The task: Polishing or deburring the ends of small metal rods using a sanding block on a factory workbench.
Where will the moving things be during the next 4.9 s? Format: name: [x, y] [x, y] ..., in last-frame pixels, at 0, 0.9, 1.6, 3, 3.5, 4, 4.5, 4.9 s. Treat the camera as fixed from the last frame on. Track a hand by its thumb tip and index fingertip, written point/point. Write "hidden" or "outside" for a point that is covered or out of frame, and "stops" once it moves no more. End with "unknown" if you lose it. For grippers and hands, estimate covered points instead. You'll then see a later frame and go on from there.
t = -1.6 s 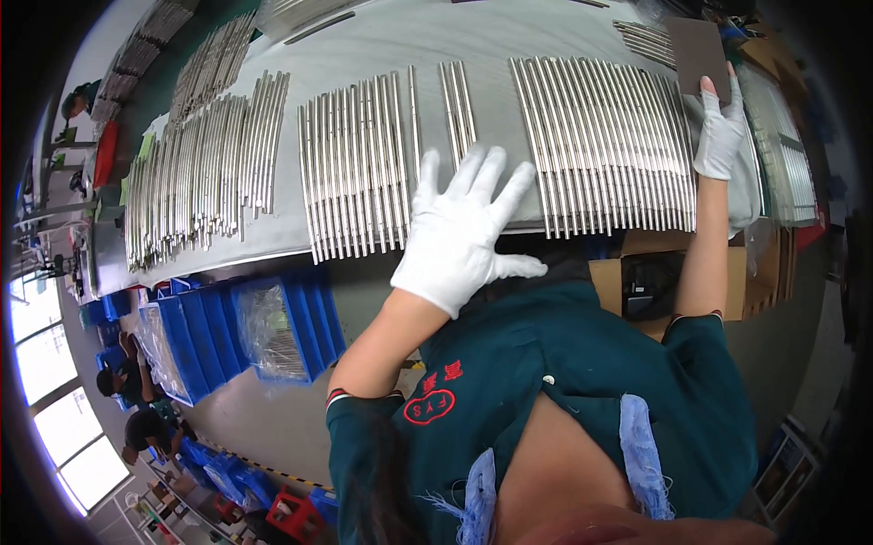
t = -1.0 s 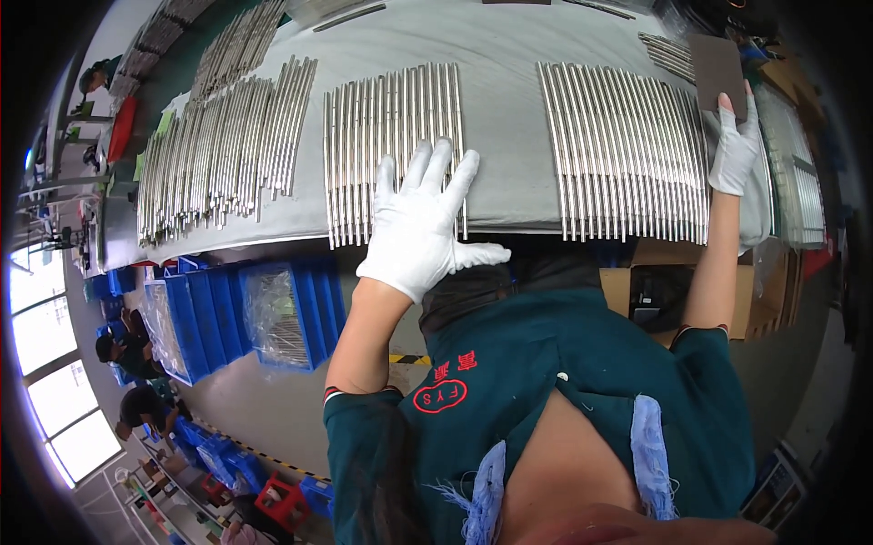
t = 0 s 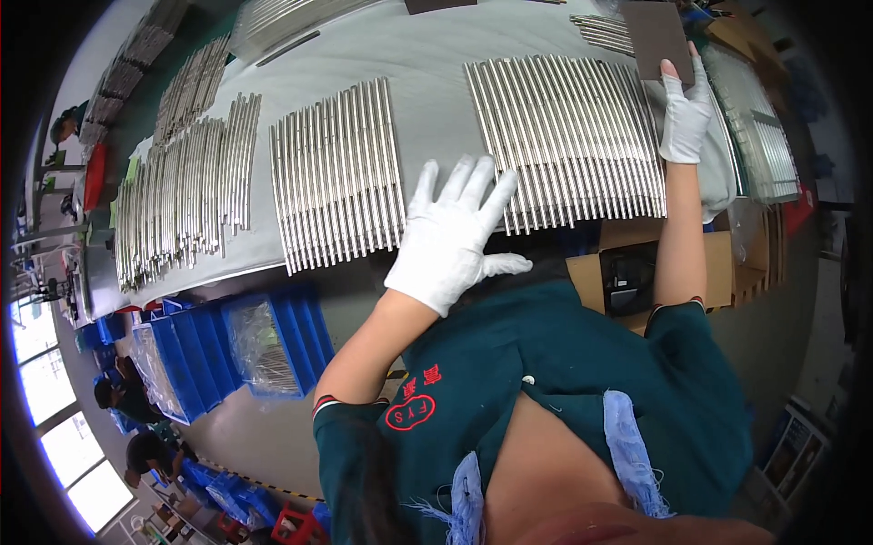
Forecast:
second bunch of steel rods: [507, 142] [473, 142] [469, 146] [405, 159] stops
third bunch of steel rods: [558, 138] [558, 138] [558, 138] [521, 133] [542, 132] [485, 137] [463, 146] [462, 145]
left hand: [521, 264]/[509, 169] [511, 277]/[504, 182] [508, 279]/[502, 184] [538, 271]/[547, 182] [571, 272]/[588, 180] [528, 266]/[530, 170] [505, 257]/[507, 176] [511, 259]/[506, 170]

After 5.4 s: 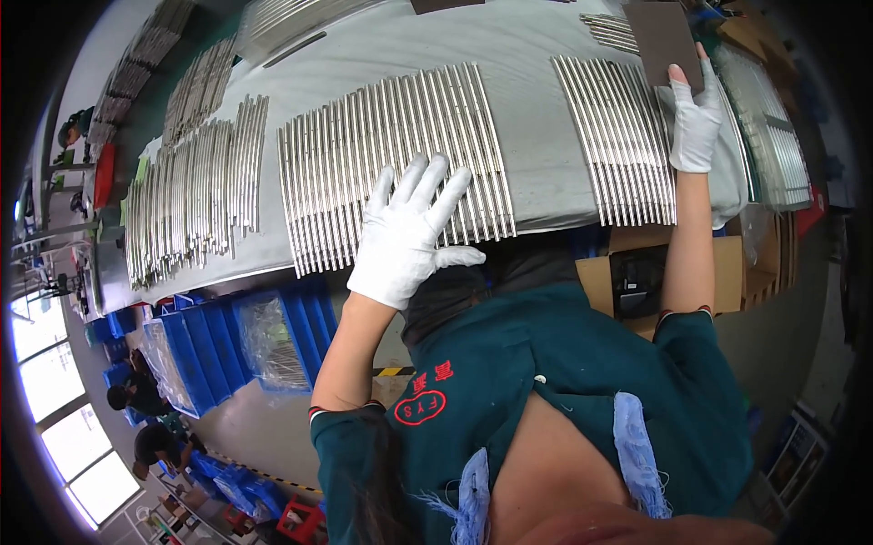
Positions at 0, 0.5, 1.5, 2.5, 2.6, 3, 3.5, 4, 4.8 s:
brown sanding block: [663, 44] [650, 19] [461, 113] [450, 120] [470, 116] [589, 45] [531, 76] [645, 41] [665, 23]
third bunch of steel rods: [475, 150] [475, 150] [475, 150] [475, 150] [475, 150] [475, 150] [475, 150] [473, 146] [454, 143]
left hand: [476, 260]/[463, 170] [424, 239]/[435, 183] [476, 257]/[456, 207] [484, 262]/[462, 211] [481, 263]/[460, 212] [472, 274]/[456, 202] [467, 256]/[445, 188] [533, 256]/[536, 177] [585, 269]/[598, 176]
right hand: [674, 67]/[694, 47] [658, 52]/[674, 16] [498, 121]/[450, 81] [502, 127]/[453, 88] [514, 126]/[469, 85] [618, 83]/[620, 42] [577, 98]/[545, 85] [688, 95]/[655, 60] [659, 39]/[696, 14]

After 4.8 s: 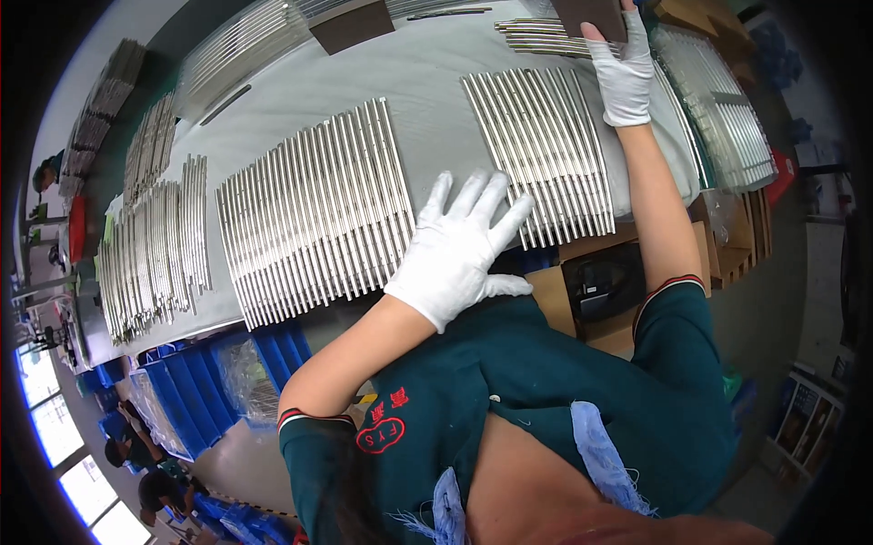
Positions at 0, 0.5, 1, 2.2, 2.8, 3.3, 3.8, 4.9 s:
fourth bunch of steel rods: [514, 153] [510, 138] [484, 153] [417, 173] stops
left hand: [524, 289]/[525, 193] [542, 291]/[566, 202] [511, 306]/[523, 208] [497, 302]/[497, 210] [492, 279]/[485, 200] [467, 265]/[464, 198] [554, 276]/[565, 186] [566, 283]/[581, 189]

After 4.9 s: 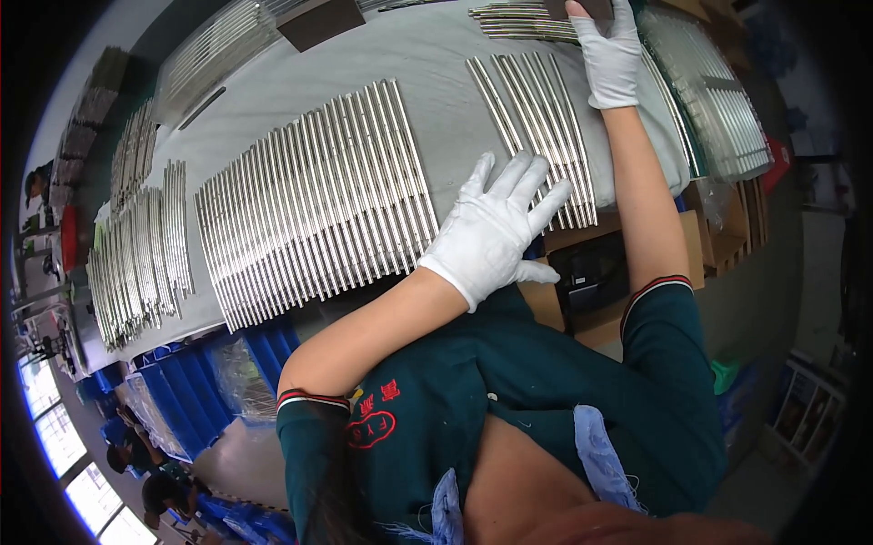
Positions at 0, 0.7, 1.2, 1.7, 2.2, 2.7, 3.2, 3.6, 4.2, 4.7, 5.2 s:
brown sanding block: [578, 8] [570, 3] [558, 99] [526, 108] [587, 39] [612, 26] [622, 29] [624, 28] [399, 34] [367, 49] [330, 64]
fifth bunch of steel rods: [548, 136] [551, 131] [562, 143] [556, 143] [555, 134] [548, 134] [542, 132] [498, 140] [479, 142] [473, 146] [475, 153]
left hand: [550, 276]/[563, 178] [556, 216]/[560, 149] [571, 230]/[559, 168] [567, 230]/[553, 174] [567, 234]/[562, 167] [576, 237]/[576, 171] [597, 267]/[612, 182] [534, 285]/[534, 183] [537, 247]/[548, 188] [542, 251]/[550, 193] [521, 250]/[530, 192]
right hand: [569, 7]/outside [562, 9]/outside [592, 114]/[560, 65] [565, 117]/[529, 71] [618, 72]/[612, 21] [615, 48]/[652, 21] [624, 50]/[659, 28] [626, 49]/[661, 27] [427, 36]/[407, 13] [394, 38]/[377, 22] [347, 52]/[339, 42]

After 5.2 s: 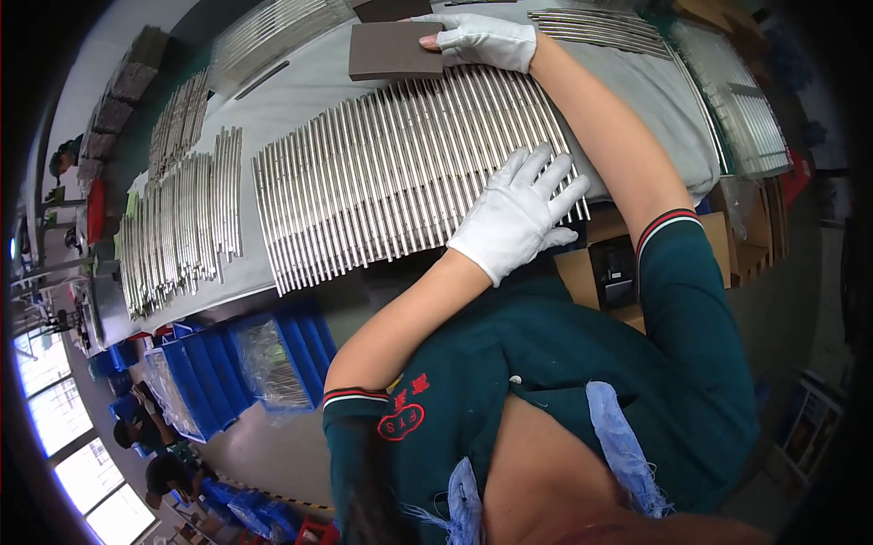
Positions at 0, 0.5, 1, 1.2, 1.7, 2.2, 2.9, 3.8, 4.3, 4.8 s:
brown sanding block: [396, 50] [357, 68] [442, 25] [455, 29] [482, 14] [590, 71] [535, 110] [596, 66] [620, 41] [490, 21]
left hand: [572, 233]/[581, 179] [542, 244]/[543, 173] [571, 243]/[578, 175] [601, 233]/[604, 173] [573, 233]/[572, 168] [550, 224]/[559, 175] [578, 235]/[571, 189] [588, 247]/[584, 177] [577, 249]/[578, 179] [580, 247]/[589, 182]
right hand: [416, 40]/[402, 33] [373, 58]/[365, 43] [465, 19]/[449, 10] [484, 26]/[469, 21] [519, 12]/outside [610, 93]/[617, 49] [575, 122]/[543, 78] [630, 103]/[604, 79] [652, 63]/[619, 33] [520, 11]/[483, 28]

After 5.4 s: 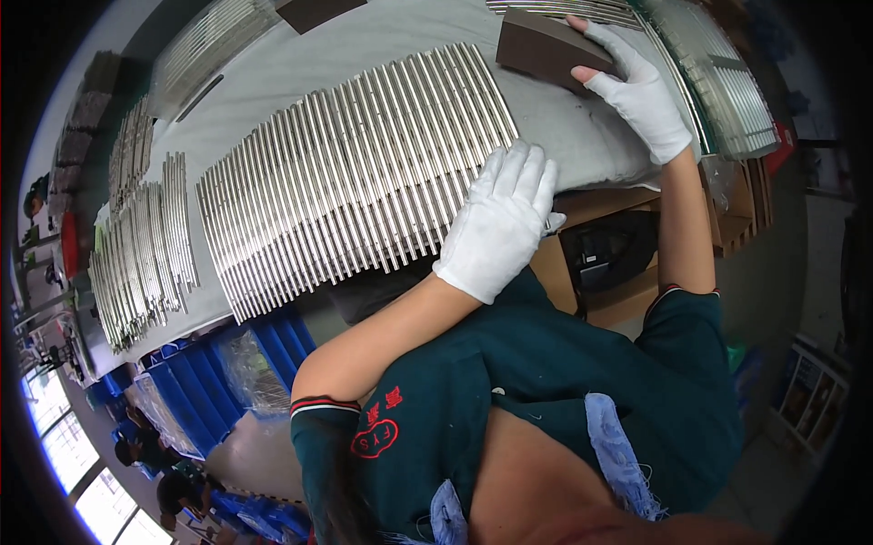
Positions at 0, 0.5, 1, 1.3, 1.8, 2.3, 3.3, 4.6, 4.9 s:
brown sanding block: [551, 50] [557, 82] [507, 92] [604, 33] [524, 17] [413, 11] [469, 9] [356, 32] [357, 34]
fifth bunch of steel rods: [486, 128] [492, 128] [488, 136] [490, 126] [486, 127] [496, 129] [518, 134] [558, 154] [558, 154]
left hand: [556, 217]/[547, 161] [568, 229]/[556, 168] [565, 225]/[549, 174] [564, 226]/[554, 174] [561, 221]/[543, 160] [531, 262]/[538, 173] [553, 271]/[583, 192] [481, 270]/[463, 182] [486, 275]/[481, 183]
right hand: [578, 71]/[572, 21] [585, 89]/[550, 44] [547, 98]/[510, 54] [631, 57]/[633, 12] [568, 32]/[525, 17] outside/[418, 26] outside/[470, 9] [406, 4]/[362, 19] [395, 17]/[362, 34]

